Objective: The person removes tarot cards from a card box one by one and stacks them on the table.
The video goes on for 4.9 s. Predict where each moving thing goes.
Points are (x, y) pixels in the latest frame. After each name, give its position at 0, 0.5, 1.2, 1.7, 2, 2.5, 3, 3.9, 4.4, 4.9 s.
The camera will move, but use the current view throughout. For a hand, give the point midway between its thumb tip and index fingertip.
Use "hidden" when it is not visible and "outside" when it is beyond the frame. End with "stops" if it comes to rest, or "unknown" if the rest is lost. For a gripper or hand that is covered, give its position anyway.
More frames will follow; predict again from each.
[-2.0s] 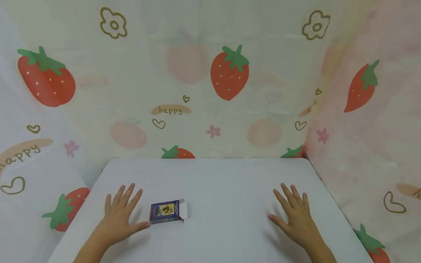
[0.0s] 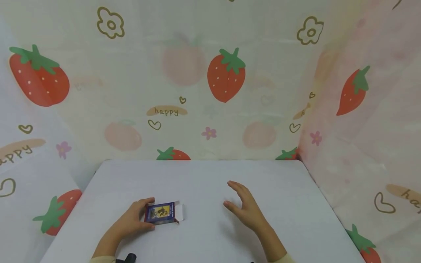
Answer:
blue tarot card box: (160, 213) (162, 209) (176, 197) (181, 196) (180, 199) stops
left hand: (157, 206) (160, 204) (171, 195) (177, 193) (176, 195) (175, 199) stops
right hand: (223, 188) (219, 189) (219, 190) (214, 189) (207, 191) (199, 192) (197, 193) (196, 196) (197, 197) (199, 193)

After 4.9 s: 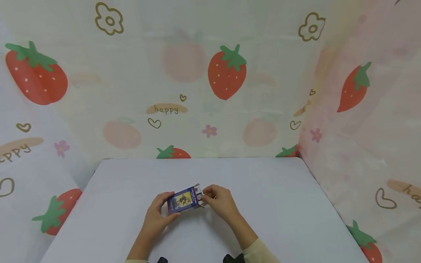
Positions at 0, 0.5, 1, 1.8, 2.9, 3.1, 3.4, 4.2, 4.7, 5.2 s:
white tarot card with blue and black picture: (199, 194) (202, 193) (204, 192) (209, 191) (226, 189) (228, 189) (231, 189) (233, 192) stops
right hand: (200, 191) (206, 187) (211, 184) (218, 181) (231, 175) (232, 174) (233, 172) (232, 174) (230, 176) (230, 178)

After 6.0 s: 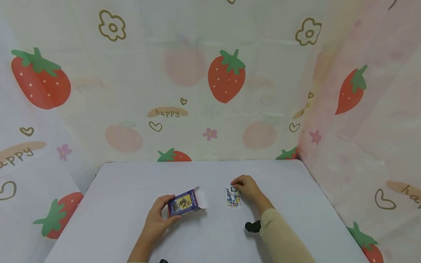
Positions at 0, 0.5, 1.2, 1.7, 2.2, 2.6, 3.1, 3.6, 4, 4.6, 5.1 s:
right hand: (229, 181) (229, 181) (231, 176) (231, 178) (225, 180) (218, 185) (211, 189) (203, 192) (198, 193) stops

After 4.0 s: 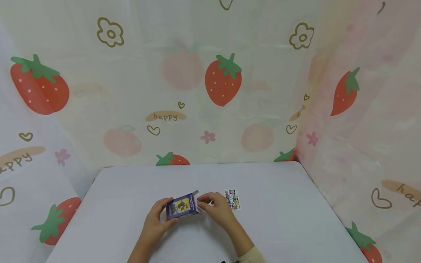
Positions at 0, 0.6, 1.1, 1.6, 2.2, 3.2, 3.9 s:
white tarot card with red-robed figure: hidden hidden hidden (198, 200) (200, 202) (205, 199) (215, 197)
right hand: (197, 196) (194, 197) (195, 197) (197, 196) (202, 195) (213, 192) (224, 184)

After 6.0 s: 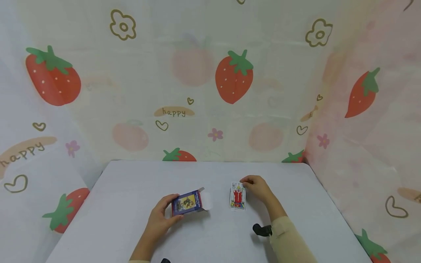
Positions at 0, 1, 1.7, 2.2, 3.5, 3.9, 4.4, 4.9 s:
right hand: (237, 179) (235, 183) (235, 183) (235, 182) (224, 180) (215, 183) (206, 187) (203, 192)

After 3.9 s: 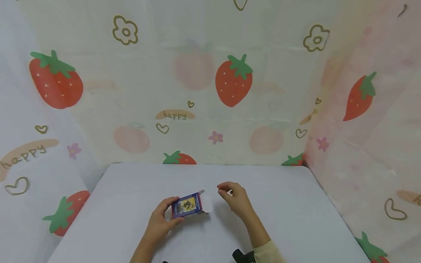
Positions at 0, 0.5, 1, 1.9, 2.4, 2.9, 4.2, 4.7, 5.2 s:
red-topped tarot card with red and dark figure: hidden hidden hidden hidden (202, 202) (204, 202) (212, 196) (221, 190) (227, 189)
right hand: (215, 185) (206, 190) (203, 195) (200, 199) (201, 200) (204, 198) (221, 186) (228, 179) (233, 176)

